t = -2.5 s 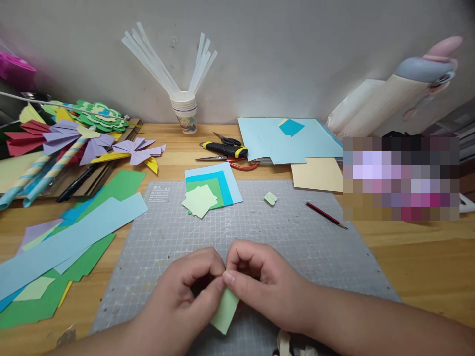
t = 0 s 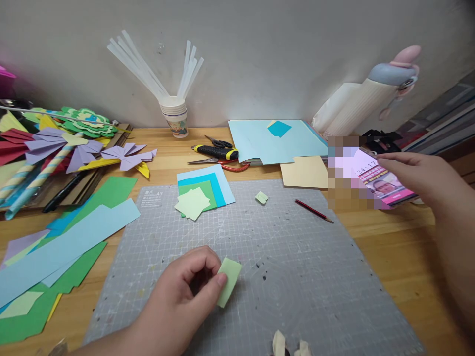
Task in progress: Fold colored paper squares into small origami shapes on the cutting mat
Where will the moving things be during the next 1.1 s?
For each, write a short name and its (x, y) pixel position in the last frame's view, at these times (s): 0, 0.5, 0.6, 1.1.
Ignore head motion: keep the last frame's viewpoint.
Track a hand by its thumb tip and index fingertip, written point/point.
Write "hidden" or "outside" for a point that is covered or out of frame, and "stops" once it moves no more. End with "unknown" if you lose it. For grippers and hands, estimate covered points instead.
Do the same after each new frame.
right hand: (375, 163)/(377, 160) (383, 155)/(388, 146) (351, 168)/(347, 162) (212, 258)/(224, 268)

